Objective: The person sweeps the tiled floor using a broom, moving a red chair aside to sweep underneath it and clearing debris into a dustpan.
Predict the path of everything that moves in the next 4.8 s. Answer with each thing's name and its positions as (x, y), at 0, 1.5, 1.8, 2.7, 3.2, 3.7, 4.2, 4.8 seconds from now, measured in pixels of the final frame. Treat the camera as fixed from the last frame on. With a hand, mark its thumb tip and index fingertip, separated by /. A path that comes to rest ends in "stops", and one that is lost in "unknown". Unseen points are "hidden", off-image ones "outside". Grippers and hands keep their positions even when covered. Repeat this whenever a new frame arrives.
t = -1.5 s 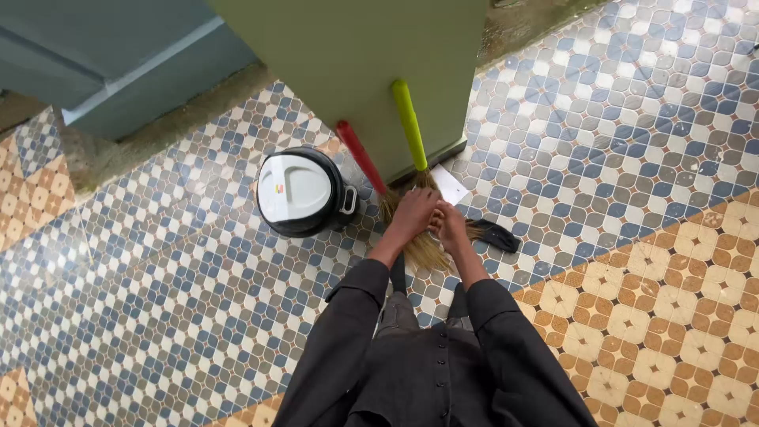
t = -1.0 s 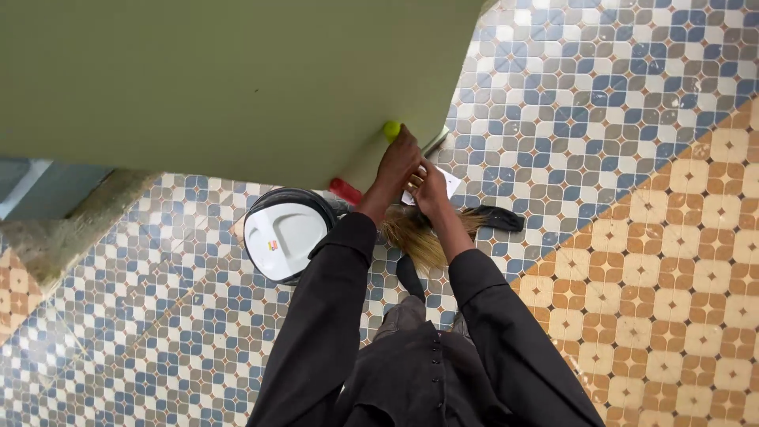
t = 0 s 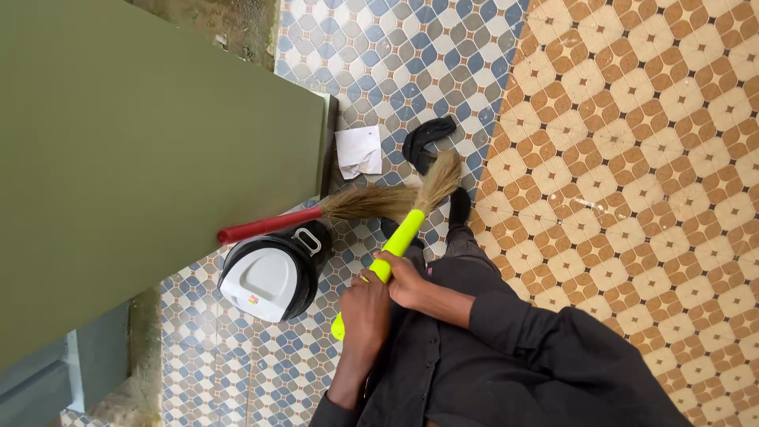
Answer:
grass broom with neon green handle: (409, 228) (496, 173) (517, 133) (342, 25) (406, 56) (290, 26) (338, 14) outside
left hand: (373, 291)/(362, 273) (513, 252)/(482, 222) (516, 202)/(490, 191) (420, 67)/(381, 77) (454, 86)/(438, 94) (359, 33)/(341, 45) (431, 49)/(391, 64) (518, 58)/(467, 57)
right hand: (378, 255)/(377, 255) (486, 214)/(489, 204) (493, 173)/(499, 166) (381, 70)/(373, 54) (425, 96)/(424, 94) (326, 48)/(320, 47) (393, 60)/(380, 37) (473, 43)/(469, 27)

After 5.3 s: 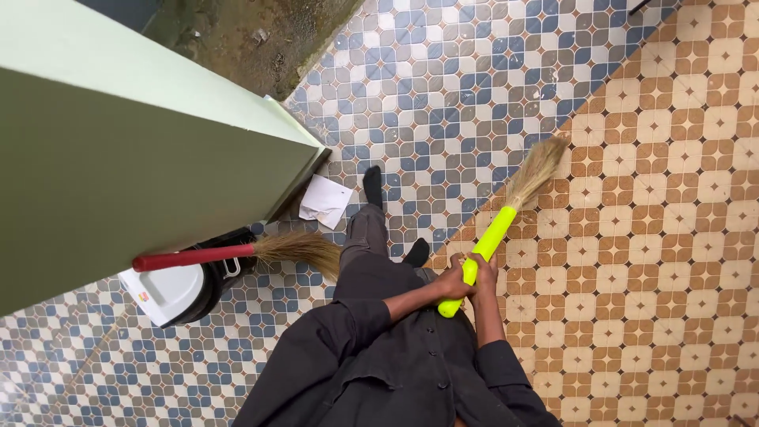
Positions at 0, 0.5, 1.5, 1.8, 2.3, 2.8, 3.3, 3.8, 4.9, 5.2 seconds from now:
grass broom with neon green handle: (502, 222) (364, 141) (487, 124) (433, 104) (406, 35) (542, 93) outside outside outside outside
left hand: (475, 289)/(456, 253) (371, 188)/(363, 186) (450, 176)/(440, 156) (419, 158)/(412, 155) (424, 114)/(403, 98) (491, 141)/(482, 126) (388, 42)/(380, 42) (421, 16)/(412, 6) outside outside
right hand: (469, 252)/(479, 243) (352, 170)/(356, 165) (450, 146)/(461, 145) (406, 136)/(414, 134) (394, 98)/(404, 81) (494, 113)/(508, 111) (370, 20)/(381, 13) outside outside outside

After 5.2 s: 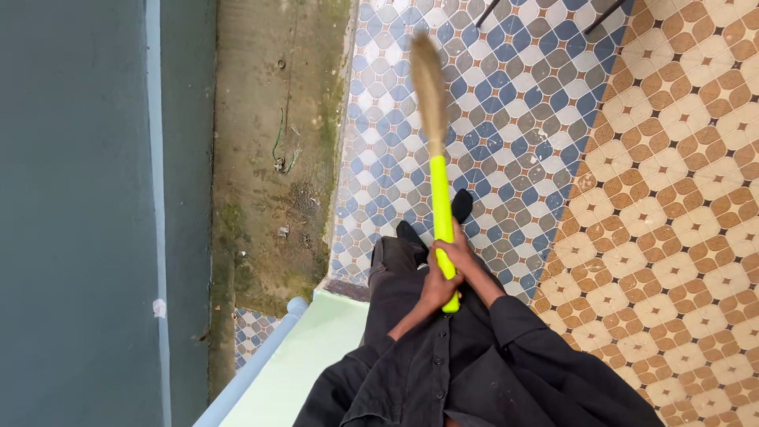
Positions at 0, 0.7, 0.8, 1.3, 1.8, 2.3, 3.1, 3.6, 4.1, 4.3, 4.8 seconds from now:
grass broom with neon green handle: (439, 172) (417, 111) (376, 94) (354, 72) (460, 109) (541, 92) outside outside outside outside (621, 66)
red plastic chair with black metal legs: (602, 12) (602, 12) (602, 12) (602, 12) (602, 12) (602, 12) (602, 12) outside outside outside outside
left hand: (458, 276)/(432, 248) (415, 183)/(404, 175) (386, 167)/(376, 163) (388, 166)/(378, 154) (450, 204)/(443, 187) (523, 145)/(519, 142) outside outside outside outside outside
right hand: (433, 240)/(445, 212) (395, 155)/(405, 141) (365, 149)/(376, 131) (367, 148)/(379, 115) (439, 173)/(454, 157) (526, 137)/(523, 133) (653, 20)/(630, 28) outside outside outside (611, 66)/(582, 76)

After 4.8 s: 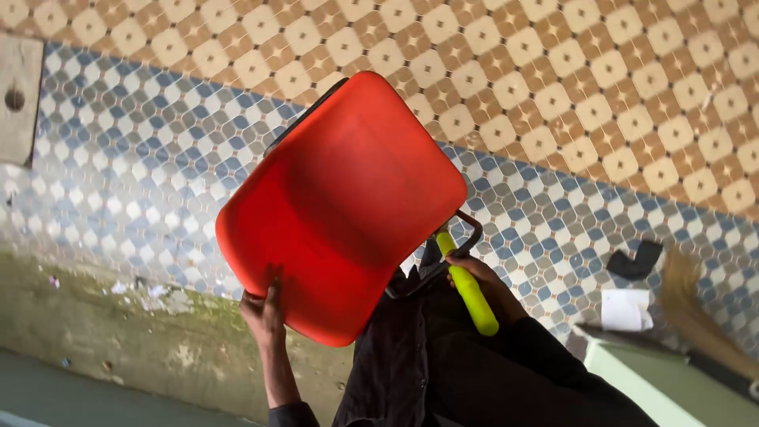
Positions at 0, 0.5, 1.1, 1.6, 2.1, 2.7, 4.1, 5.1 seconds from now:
grass broom with neon green handle: (447, 246) (552, 353) (579, 424) (600, 418) (596, 398) (593, 394) (471, 279) (364, 351)
red plastic chair with black metal legs: (344, 208) (517, 260) (662, 354) (701, 377) (710, 365) (697, 350) (603, 362) hidden
left hand: (276, 280)/(267, 270) (431, 283)/(426, 267) (636, 307)/(637, 297) (696, 310)/(694, 305) (697, 291)/(693, 287) (656, 274)/(653, 266) (477, 323)/(481, 318) (426, 336)/(422, 339)
right hand: (450, 261)/(448, 268) (550, 365)/(537, 364) (576, 422)/(568, 417) (610, 412)/(600, 404) (611, 391)/(600, 386) (605, 384)/(592, 381) (474, 300)/(476, 280) (403, 362)/(382, 347)

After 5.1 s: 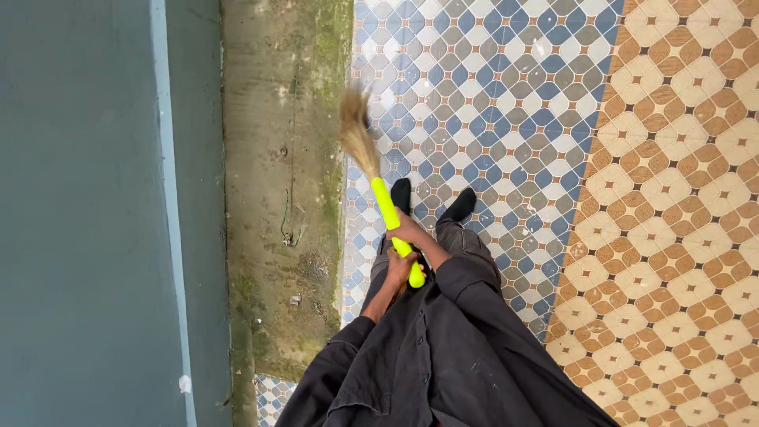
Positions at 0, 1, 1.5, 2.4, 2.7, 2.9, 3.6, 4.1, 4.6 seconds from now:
grass broom with neon green handle: (381, 190) (510, 165) (405, 147) (499, 53) (387, 35) (391, 9) outside outside outside
left hand: (417, 255)/(409, 250) (497, 236)/(494, 229) (457, 212)/(437, 204) (492, 134)/(486, 131) (440, 99)/(430, 98) (453, 87)/(434, 83) outside outside outside
right hand: (383, 235)/(385, 207) (476, 216)/(488, 207) (420, 202)/(419, 178) (466, 114)/(490, 97) (406, 97)/(410, 76) (416, 80)/(419, 48) outside outside outside

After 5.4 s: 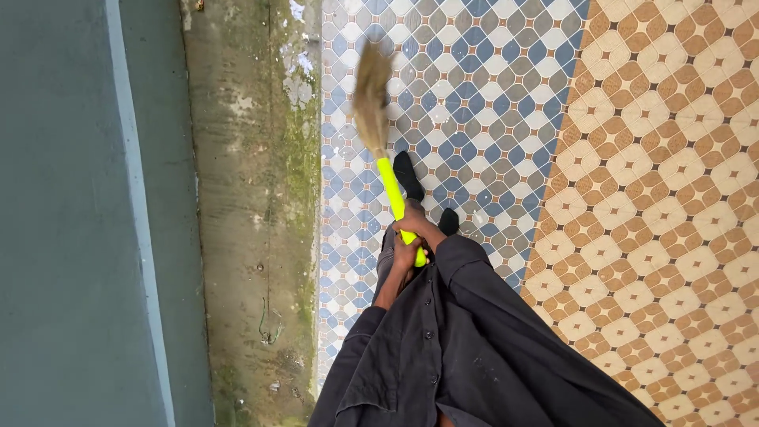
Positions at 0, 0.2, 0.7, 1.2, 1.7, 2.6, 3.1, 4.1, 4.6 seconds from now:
grass broom with neon green handle: (384, 166) (351, 156) (487, 62) (489, 42) (368, 22) outside outside outside outside
left hand: (421, 238)/(416, 231) (416, 220)/(396, 214) (465, 183)/(450, 150) (475, 130)/(461, 113) (431, 112)/(400, 104) (504, 27)/(483, 27) outside outside outside
right hand: (391, 227)/(399, 202) (380, 211)/(382, 180) (451, 148)/(472, 126) (456, 98)/(468, 87) (391, 91)/(396, 61) outside (366, 3)/outside outside outside

